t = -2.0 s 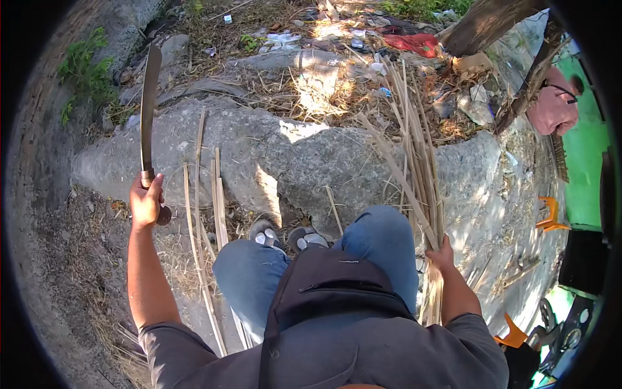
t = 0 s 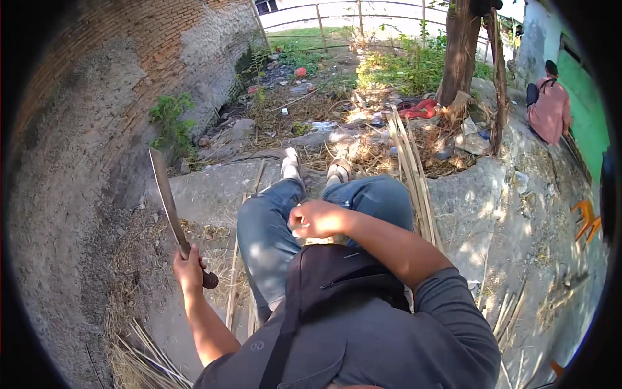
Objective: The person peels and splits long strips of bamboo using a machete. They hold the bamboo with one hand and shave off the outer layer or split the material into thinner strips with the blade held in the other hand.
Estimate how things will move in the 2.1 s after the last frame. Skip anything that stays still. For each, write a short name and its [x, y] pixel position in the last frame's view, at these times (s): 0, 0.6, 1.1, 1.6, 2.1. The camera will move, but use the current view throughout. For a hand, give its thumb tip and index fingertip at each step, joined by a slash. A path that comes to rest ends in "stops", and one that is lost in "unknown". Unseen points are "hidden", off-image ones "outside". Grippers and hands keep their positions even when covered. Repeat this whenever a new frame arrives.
machete with dark handle: [175, 222] [184, 244] [163, 213] [188, 201] [190, 209]
left hand: [194, 243]/[194, 249] [204, 260]/[205, 268] [188, 243]/[189, 253] [210, 232]/[210, 237] [211, 236]/[212, 242]
right hand: [300, 233]/[299, 222] [289, 249]/[293, 248] [327, 203]/[336, 197] [385, 231]/[402, 232] [386, 233]/[397, 240]

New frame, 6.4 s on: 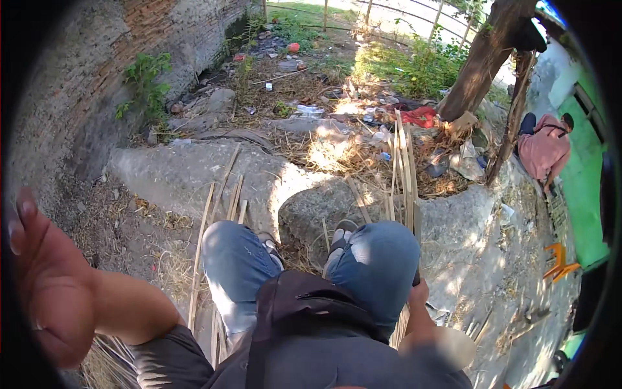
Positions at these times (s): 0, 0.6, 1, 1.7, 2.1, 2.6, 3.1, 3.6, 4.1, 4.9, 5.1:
machete with dark handle: [417, 243] [421, 243] [417, 233] [416, 244] [417, 251] [433, 239] [364, 118] [359, 134] [424, 262] stops
right hand: [411, 280]/[417, 280] [412, 287]/[420, 288] [406, 282]/[415, 284] [410, 283]/[416, 282] [417, 287]/[421, 286] [426, 279]/[433, 274] [364, 160]/[367, 149] [361, 176]/[366, 166] [414, 298]/[420, 296] [414, 299]/[420, 298] [409, 296]/[415, 299]

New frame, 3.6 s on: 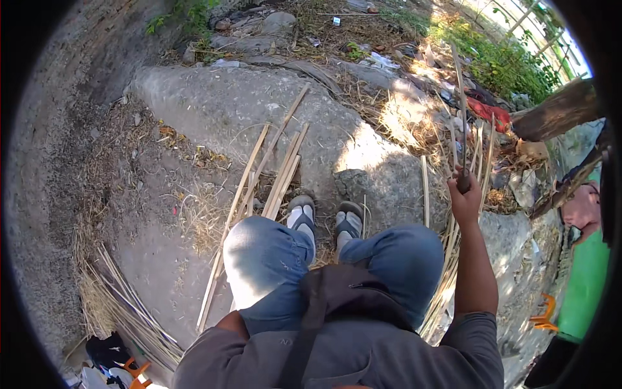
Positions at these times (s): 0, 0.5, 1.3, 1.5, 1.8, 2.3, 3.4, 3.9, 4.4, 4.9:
machete with dark handle: [464, 131] [460, 271] [455, 265] [453, 267] [450, 268] [455, 267] [490, 199] [478, 200] [508, 91] [294, 201]
long green-skinned bamboo strip: hidden hidden hidden hidden hidden hidden [466, 228] [440, 248] [359, 126] [314, 136]
left hand: [270, 274]/[274, 275] [232, 270]/[237, 271] [229, 262]/[231, 263] [221, 259]/[223, 259] [214, 257]/[218, 255] [196, 251]/[200, 250] [434, 144]/[502, 81] [396, 127]/[393, 48] [221, 274]/[212, 277] [234, 274]/[229, 277]
right hand: [452, 179]/[458, 168] [440, 301]/[444, 299] [434, 295]/[438, 295] [432, 293]/[436, 296] [432, 295]/[436, 295] [433, 297]/[438, 296] [465, 280]/[474, 261] [470, 292]/[475, 274] [500, 213]/[512, 198] [378, 198]/[378, 187]

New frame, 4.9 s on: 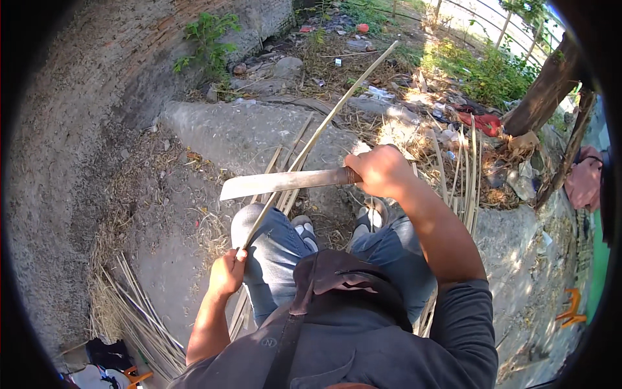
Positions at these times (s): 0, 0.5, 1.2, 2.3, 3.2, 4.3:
machete with dark handle: [296, 180] [292, 173] [317, 126] [317, 127] [300, 149] [293, 182]
right hand: [360, 176]/[357, 165] [355, 185]/[354, 176] [373, 152]/[372, 145] [368, 158]/[368, 152] [364, 164]/[362, 158] [359, 172]/[356, 166]

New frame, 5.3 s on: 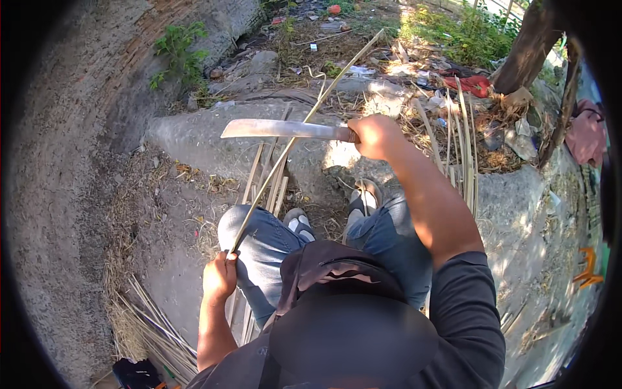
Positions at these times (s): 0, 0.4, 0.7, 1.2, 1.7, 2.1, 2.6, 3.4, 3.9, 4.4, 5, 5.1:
machete with dark handle: [296, 129] [295, 100] [301, 115] [343, 73] [286, 151] [282, 141] [324, 78] [279, 134] [331, 78] [298, 122] [283, 123] [270, 138]
long green-skinned bamboo strip: [296, 135] [295, 124] [299, 134] [305, 133] [299, 156] [277, 147] [289, 147] [276, 144] [292, 159] [294, 156] [278, 147] [274, 146]
left hand: [234, 252]/[230, 261] [234, 252]/[231, 260] [235, 251]/[230, 260] [235, 252]/[229, 262] [228, 287]/[224, 294] [230, 292]/[230, 298] stops
right hand: [361, 141]/[357, 133] [356, 129]/[358, 122] [363, 134]/[361, 127] [380, 118]/[383, 112] [354, 142]/[351, 134] [350, 146]/[347, 137] [374, 121]/[374, 115] [344, 143]/[345, 134] [360, 120]/[371, 113] [358, 134]/[360, 124] [345, 140]/[346, 134] [338, 146]/[338, 139]

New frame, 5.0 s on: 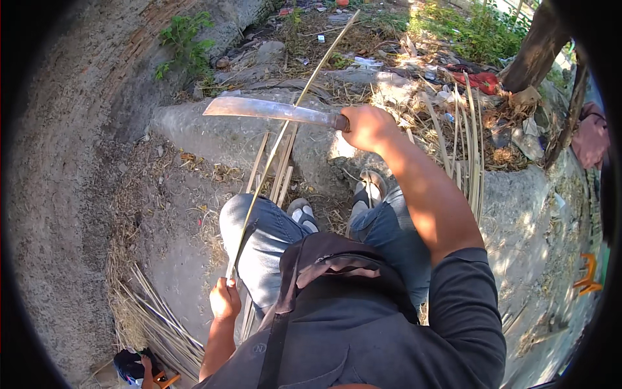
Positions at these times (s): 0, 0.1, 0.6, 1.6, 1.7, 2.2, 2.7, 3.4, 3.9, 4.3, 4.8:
machete with dark handle: [285, 112] [272, 127] [288, 105] [319, 71] [319, 78] [276, 149] [281, 140] [283, 163] [319, 74] [286, 128] [301, 102]
long green-skinned bamboo strip: [280, 136] [277, 135] [281, 135] [288, 135] [286, 139] [281, 131] [286, 125] [288, 146] [284, 149] [278, 143] [281, 137]
left hand: [231, 280]/[230, 284] [231, 281]/[230, 285] [231, 277]/[229, 282] [233, 270]/[230, 278] [232, 273]/[229, 280] [232, 273]/[229, 280] [230, 271]/[229, 279] [226, 286]/[224, 290] [223, 286]/[223, 289] [220, 289]/[221, 291] [224, 283]/[223, 288]
right hand: [348, 130]/[349, 124] [341, 136]/[341, 128] [354, 125]/[352, 118] [367, 111]/[369, 105] [366, 110]/[369, 105] [341, 133]/[341, 124] [350, 134]/[349, 126] [345, 147]/[339, 136] [376, 114]/[378, 107] [357, 128]/[354, 121] [368, 122]/[369, 114]

